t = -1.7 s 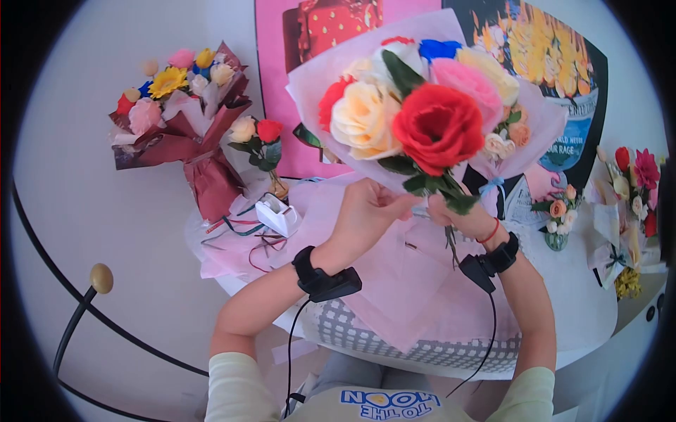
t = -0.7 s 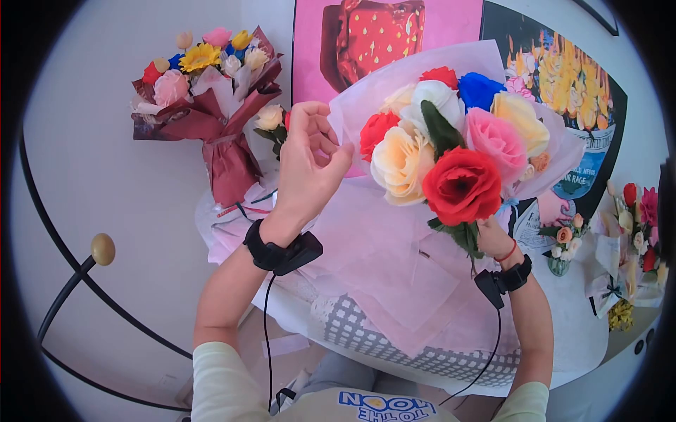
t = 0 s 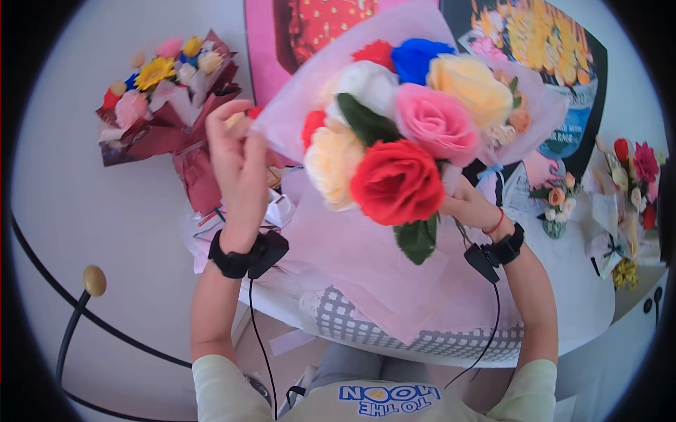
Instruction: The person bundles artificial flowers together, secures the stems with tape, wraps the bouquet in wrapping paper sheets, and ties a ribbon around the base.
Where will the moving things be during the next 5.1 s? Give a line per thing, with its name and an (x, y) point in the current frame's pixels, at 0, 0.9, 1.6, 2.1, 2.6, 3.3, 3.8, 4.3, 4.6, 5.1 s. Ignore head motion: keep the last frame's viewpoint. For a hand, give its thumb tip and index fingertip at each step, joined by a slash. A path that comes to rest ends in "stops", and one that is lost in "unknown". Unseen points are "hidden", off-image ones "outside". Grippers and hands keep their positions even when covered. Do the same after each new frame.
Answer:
bouquet of multicolored roses in pink paper: (393, 132) (348, 94) (364, 87) (337, 97) (279, 106) (305, 102) (294, 91) (289, 95) (295, 99) (295, 91)
left hand: (259, 128)/(248, 105) (361, 189)/(360, 165) (383, 184)/(373, 168) (418, 203)/(416, 169) (377, 165)/(391, 155) (390, 175)/(388, 184) (371, 160)/(381, 149) (370, 156)/(381, 145) (377, 156)/(385, 141) (382, 149)/(391, 136)
right hand: (427, 199)/(426, 201) (406, 190)/(406, 200) (397, 183)/(412, 197) (386, 205)/(393, 212) (397, 199)/(401, 183) (401, 140)/(407, 129) (403, 167)/(412, 155) (415, 166)/(422, 156) (412, 169)/(414, 163) (394, 179)/(397, 175)

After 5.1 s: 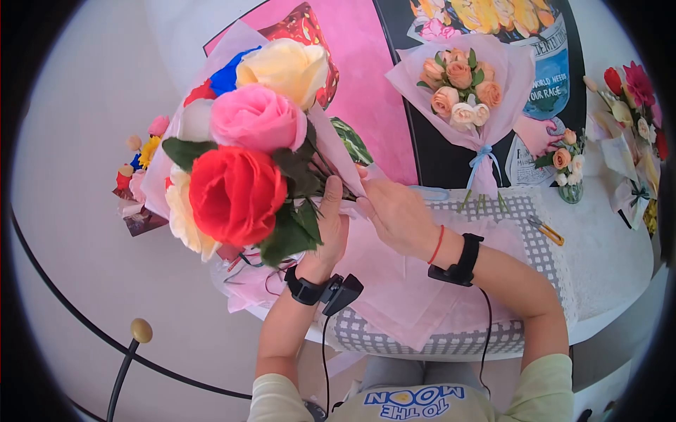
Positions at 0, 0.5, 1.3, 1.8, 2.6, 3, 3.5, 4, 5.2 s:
bouquet of multicolored roses in pink paper: (248, 153) (264, 142) (265, 125) (313, 112) (339, 141) (370, 152) (310, 146) (270, 129) (301, 105)
left hand: (334, 178)/(348, 161) (335, 176)/(351, 174) (348, 176)/(356, 199) (380, 188)/(382, 173) (362, 203)/(360, 182) (354, 214)/(359, 191) (370, 204)/(369, 206) (336, 187)/(368, 203) (361, 157)/(373, 170)
right hand: (364, 199)/(368, 194) (355, 216)/(357, 194) (374, 201)/(373, 180) (355, 204)/(350, 186) (435, 111)/(423, 110) (416, 18)/(408, 22) (409, 23)/(398, 30) (375, 40)/(372, 43) (392, 149)/(395, 145)

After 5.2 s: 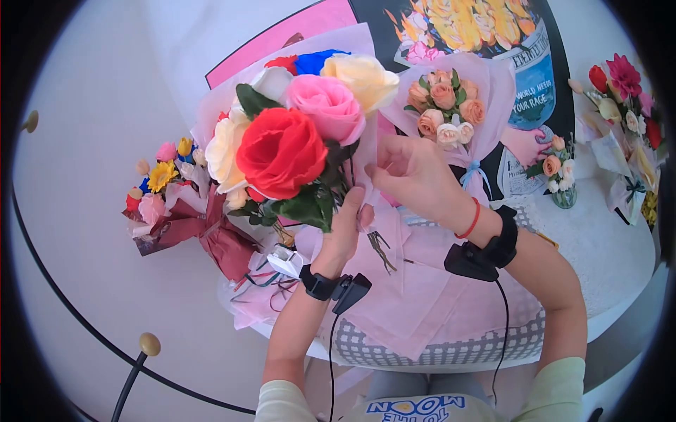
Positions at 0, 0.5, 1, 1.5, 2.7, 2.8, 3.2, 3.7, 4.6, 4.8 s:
bouquet of multicolored roses in pink paper: (296, 137) (302, 138) (306, 136) (303, 138) (298, 139) (298, 138) (295, 138) (291, 141) (261, 165) (218, 165)
left hand: (351, 182)/(363, 193) (358, 183)/(366, 186) (360, 185)/(367, 194) (360, 189)/(369, 199) (363, 186)/(367, 198) (362, 187)/(367, 199) (361, 185)/(368, 203) (361, 188)/(369, 196) (340, 192)/(346, 209) (302, 188)/(311, 208)
right hand: (375, 174)/(379, 170) (370, 178)/(376, 175) (373, 175)/(374, 174) (367, 184)/(374, 183) (377, 179)/(378, 176) (378, 179)/(379, 177) (381, 172)/(379, 171) (380, 180)/(380, 176) (405, 174)/(404, 180) (428, 199)/(430, 205)

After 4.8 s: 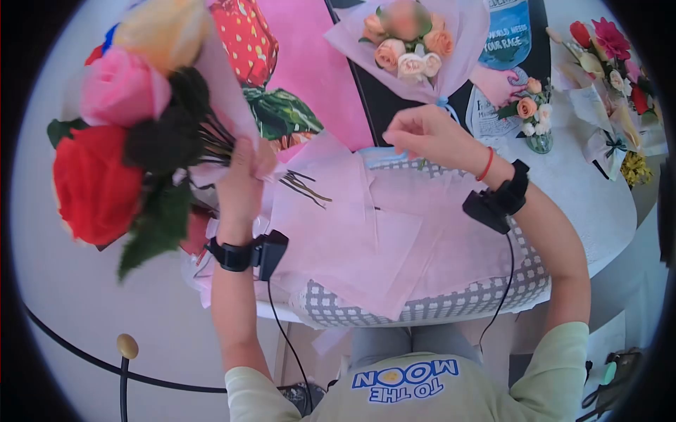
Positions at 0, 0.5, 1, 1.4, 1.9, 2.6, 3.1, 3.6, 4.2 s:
bouquet of multicolored roses in pink paper: (143, 127) (137, 132) (141, 146) (142, 148) (150, 162) (169, 170) (165, 157) (142, 130) (177, 117)
translucent pink wrapping paper sheet: (317, 200) (317, 200) (270, 216) (276, 213) (323, 155) (253, 239) (331, 233) (225, 129) (219, 106)
left hand: (239, 135)/(254, 157) (194, 147)/(195, 176) (190, 163)/(190, 191) (190, 170)/(188, 196) (190, 167)/(190, 193) (203, 174)/(201, 199) (206, 172)/(207, 201) (207, 165)/(210, 197) (253, 155)/(263, 176)
right hand: (392, 136)/(394, 143) (381, 219)/(370, 213) (370, 198)/(375, 198) (359, 188)/(369, 193) (355, 109)/(345, 110) (365, 242)/(375, 225) (385, 188)/(388, 178) (321, 100)/(330, 95) (312, 71)/(259, 88)

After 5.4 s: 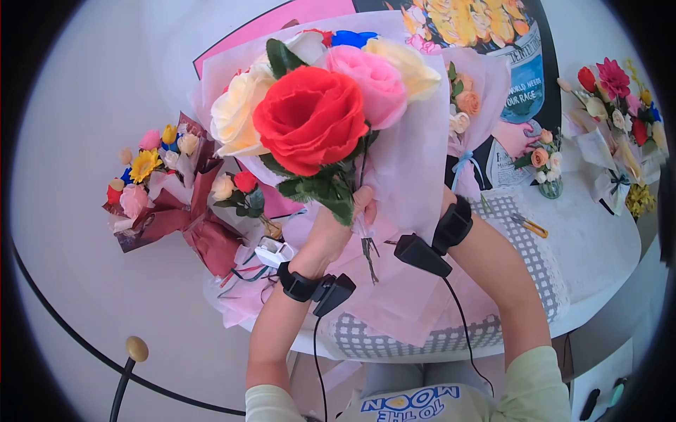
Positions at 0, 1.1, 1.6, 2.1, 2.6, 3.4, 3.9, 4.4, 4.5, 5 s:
bouquet of multicolored roses in pink paper: (322, 116) (326, 166) (344, 240) (346, 245) (345, 242) (349, 227) (388, 186) (380, 159) (380, 157) (371, 142)
translucent pink wrapping paper sheet: (407, 158) (394, 230) (386, 286) (379, 294) (359, 297) (375, 268) (403, 246) (421, 208) (421, 204) (405, 219)
left hand: (366, 187)/(368, 204) (326, 247)/(331, 260) (345, 283)/(343, 302) (354, 288)/(350, 306) (328, 266)/(364, 278) (361, 285)/(370, 279) (398, 263)/(404, 271) (391, 265)/(394, 254) (373, 268)/(375, 268) (338, 228)/(348, 211)
right hand: (365, 167)/(354, 170) (392, 223)/(373, 221) (416, 261)/(420, 238) (408, 266)/(410, 265) (366, 276)/(365, 272) (366, 285)/(365, 294) (378, 258)/(371, 246) (375, 236)/(379, 208) (377, 233)/(380, 204) (371, 236)/(369, 208)

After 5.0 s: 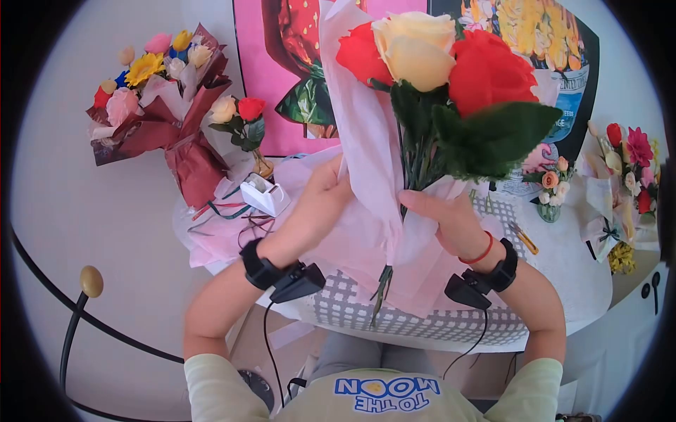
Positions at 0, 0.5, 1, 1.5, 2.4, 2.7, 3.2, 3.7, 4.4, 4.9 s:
bouquet of multicolored roses in pink paper: (433, 100) (411, 95) (396, 94) (388, 102) (367, 112) (363, 133) (398, 136) (375, 150) (337, 120) (317, 102)
translucent pink wrapping paper sheet: (444, 190) (453, 175) (459, 145) (464, 139) (545, 112) (533, 114) (529, 116) (521, 131) (497, 99) (495, 79)
left hand: (365, 179)/(378, 165) (380, 199)/(395, 193) (399, 228)/(413, 204) (444, 234)/(435, 232) (348, 180)/(347, 165) (343, 191)/(342, 178) (356, 166)/(352, 153) (343, 175)/(340, 163) (337, 173)/(335, 163) (352, 181)/(356, 173)
right hand: (404, 198)/(404, 167) (404, 189)/(406, 162) (402, 184)/(411, 177) (404, 202)/(414, 195) (587, 65)/(565, 73) (564, 89)/(557, 92) (561, 91)/(553, 88) (554, 102)/(551, 98) (550, 116)/(536, 120) (566, 97)/(553, 109)

